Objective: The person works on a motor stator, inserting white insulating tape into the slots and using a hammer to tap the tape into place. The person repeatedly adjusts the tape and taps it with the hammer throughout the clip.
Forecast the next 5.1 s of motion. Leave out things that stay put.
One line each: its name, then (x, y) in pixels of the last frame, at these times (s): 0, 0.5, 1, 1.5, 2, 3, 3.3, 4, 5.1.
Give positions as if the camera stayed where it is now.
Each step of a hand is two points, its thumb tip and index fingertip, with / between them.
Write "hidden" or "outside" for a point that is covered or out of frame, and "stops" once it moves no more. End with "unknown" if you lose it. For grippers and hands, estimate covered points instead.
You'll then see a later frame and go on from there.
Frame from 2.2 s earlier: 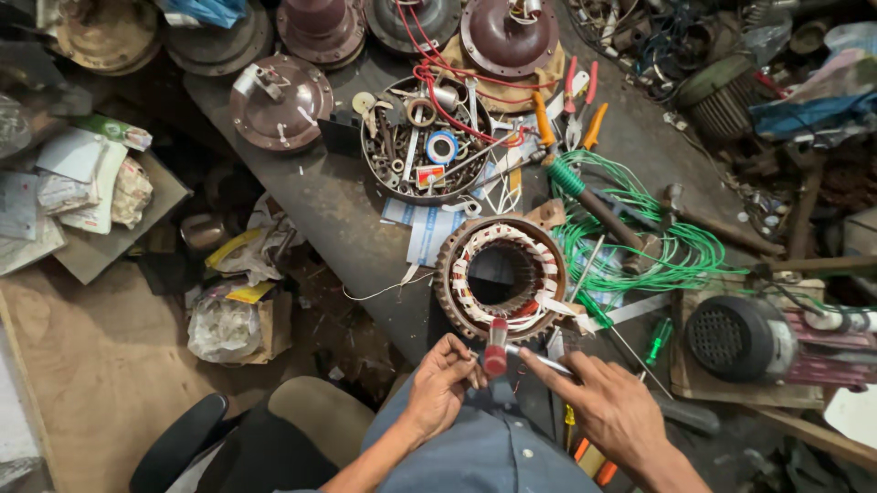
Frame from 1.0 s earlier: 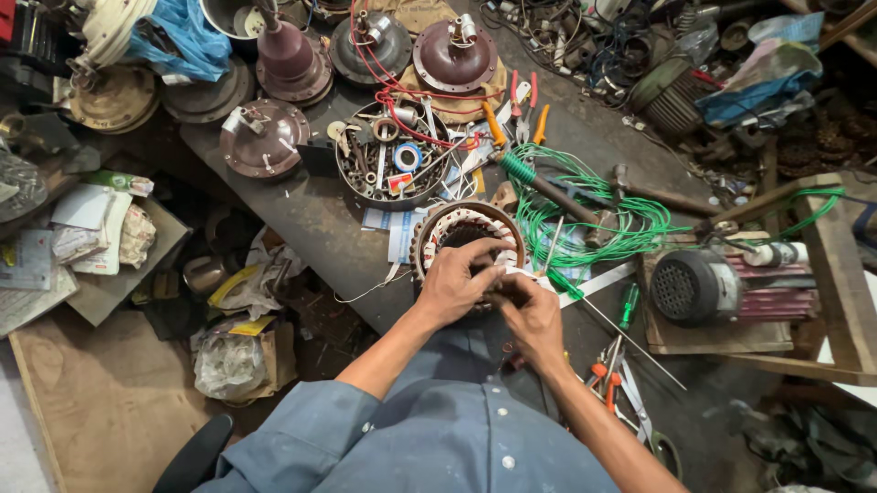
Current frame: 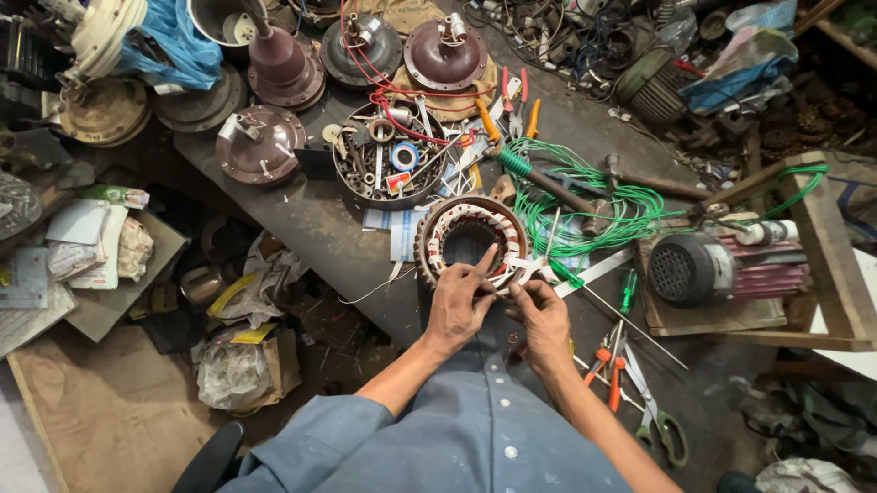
strip of white insulating tape: (510, 285) (515, 280) (507, 278) (515, 277) (516, 271) (473, 252) (475, 252) (512, 263) (518, 329)
left hand: (494, 299)/(494, 246) (490, 292)/(496, 239) (495, 295)/(505, 243) (494, 297)/(502, 242) (501, 291)/(516, 244) (477, 292)/(465, 214) (480, 291)/(465, 212) (503, 288)/(518, 229) (511, 328)/(538, 293)
right hand: (517, 288)/(513, 290) (505, 293)/(516, 274) (513, 287)/(512, 282) (512, 295)/(525, 278) (518, 289)/(520, 282) (479, 266)/(486, 256) (481, 264)/(487, 256) (595, 280)/(595, 273) (598, 318)/(601, 315)

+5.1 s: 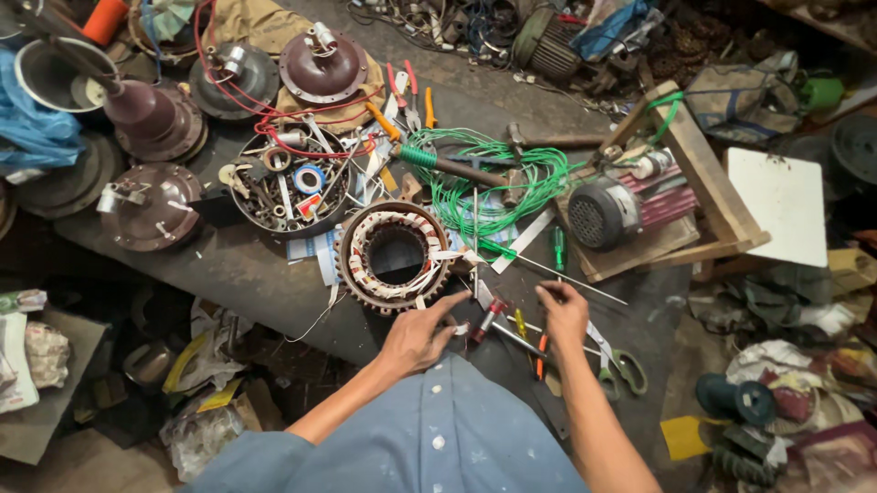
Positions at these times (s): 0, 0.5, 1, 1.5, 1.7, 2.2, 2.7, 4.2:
strip of white insulating tape: (460, 329) (458, 324) (449, 316) (452, 311) (459, 315) stops
left hand: (451, 332)/(465, 291) (469, 331)/(470, 297) (468, 330)/(462, 286) (467, 326)/(456, 270) (473, 334)/(468, 271) (478, 334)/(478, 272) (474, 336)/(478, 268) (466, 335)/(458, 262)
right hand: (539, 290)/(543, 286) (478, 325)/(478, 316) (475, 327)/(474, 317) (473, 332)/(475, 322) (478, 341)/(481, 332) (480, 341)/(483, 330) (485, 347)/(483, 331) (475, 316)/(479, 305)

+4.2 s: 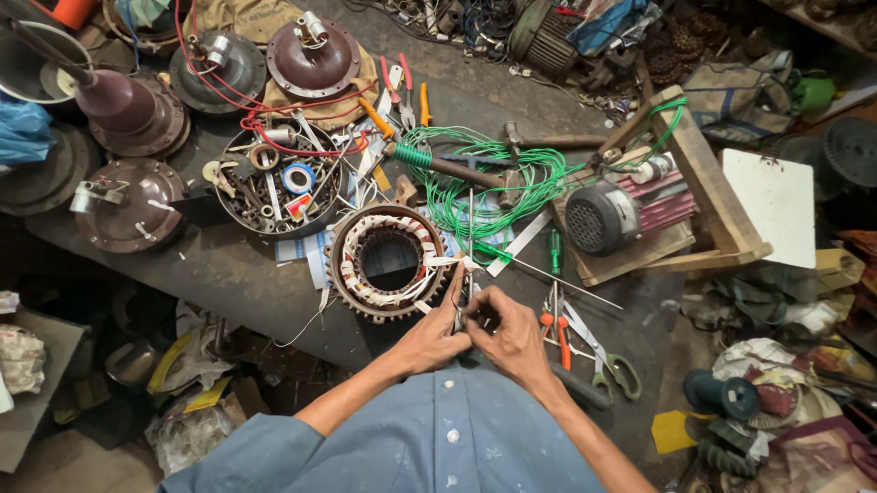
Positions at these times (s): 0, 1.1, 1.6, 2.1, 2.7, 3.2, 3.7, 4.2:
strip of white insulating tape: (458, 318) (448, 317) (451, 317) (456, 319) (461, 314) (460, 310) (445, 313) (441, 311)
left hand: (462, 340)/(454, 264) (447, 298)/(474, 282) (448, 295)/(476, 278) (447, 291)/(467, 269) (457, 325)/(459, 265) (455, 320)/(450, 261) (452, 297)/(464, 289) (448, 291)/(454, 287)
right hand: (471, 320)/(475, 309) (452, 330)/(465, 313) (459, 327)/(466, 304) (464, 314)/(468, 309) (478, 305)/(480, 291) (465, 313)/(464, 301) (458, 311)/(463, 302) (453, 308)/(459, 301)

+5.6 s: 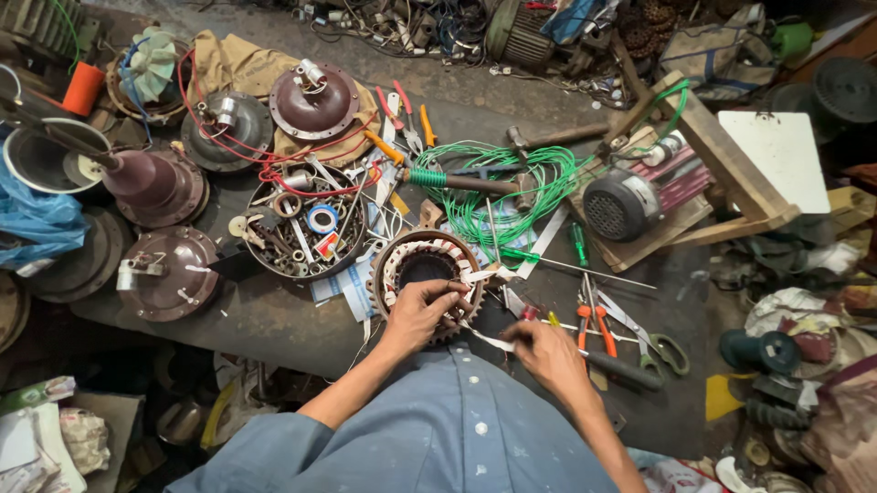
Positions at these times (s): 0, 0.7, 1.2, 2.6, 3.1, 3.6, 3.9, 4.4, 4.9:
round motor stator with taped windings: (428, 281) (428, 281) (428, 281) (420, 297) (405, 290) (408, 289) (412, 290) (426, 291) (426, 293)
strip of white insulating tape: (491, 341) (478, 345) (469, 351) (480, 328) (480, 328) (480, 328) (480, 328) (472, 323) (475, 308)
left hand: (454, 295)/(467, 290) (438, 284)/(448, 277) (432, 278)/(444, 270) (438, 290)/(433, 247) (409, 306)/(393, 264) (404, 311)/(402, 287) (405, 311)/(403, 288) (410, 320)/(406, 300) (451, 343)/(432, 323)
right hand: (515, 343)/(508, 332) (453, 316)/(454, 305) (455, 315)/(451, 299) (463, 297)/(461, 287) (463, 299)/(451, 282) (471, 309)/(459, 297) (470, 301)/(468, 300) (449, 300)/(455, 293) (439, 303)/(440, 298)

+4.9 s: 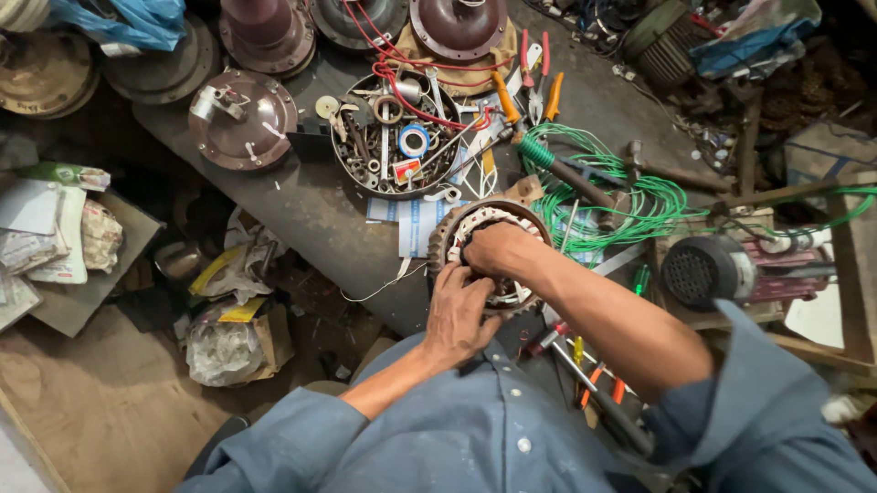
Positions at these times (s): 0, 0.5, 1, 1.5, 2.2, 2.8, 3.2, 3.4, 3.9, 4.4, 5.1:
strip of white insulating tape: (515, 290) (510, 277) (505, 277) (509, 270) (512, 272) (516, 277) stops
left hand: (500, 316)/(492, 289) (515, 304)/(499, 282) (513, 302)/(493, 269) (518, 298)/(505, 279) (516, 298)/(506, 275) (523, 299)/(513, 233) (520, 303)/(524, 225) (517, 305)/(520, 225) (518, 305)/(516, 227) (526, 301)/(498, 224) (520, 307)/(517, 227)
right hand: (488, 270)/(489, 265) (499, 270)/(492, 261) (486, 261)/(480, 256) (533, 291)/(532, 278) (520, 312)/(529, 305) (523, 314)/(533, 308) (527, 309)/(541, 304) (535, 310)/(542, 302) (521, 318)/(531, 307) stops

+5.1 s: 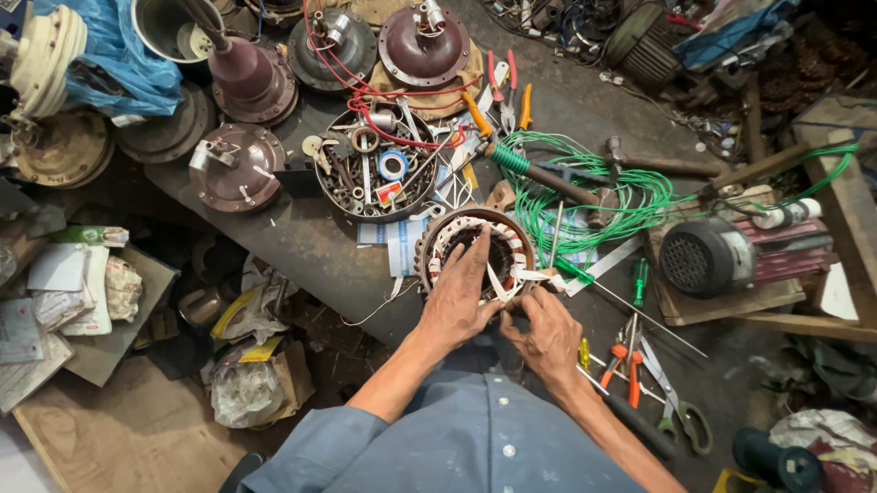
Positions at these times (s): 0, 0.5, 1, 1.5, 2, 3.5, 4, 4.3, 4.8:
left hand: (503, 305)/(482, 226) (502, 298)/(476, 216) (502, 300)/(472, 212) (498, 299)/(493, 258) (496, 305)/(485, 263) (485, 283)/(497, 273) (477, 284)/(495, 275) (484, 283)/(495, 275) (476, 275)/(494, 268)
right hand: (505, 313)/(514, 307) (507, 311)/(516, 307) (509, 311)/(517, 302) (505, 308)/(517, 301) (507, 308)/(518, 300) (508, 313)/(516, 298) (519, 313)/(525, 301) (521, 316)/(526, 300) (525, 302)/(523, 289)

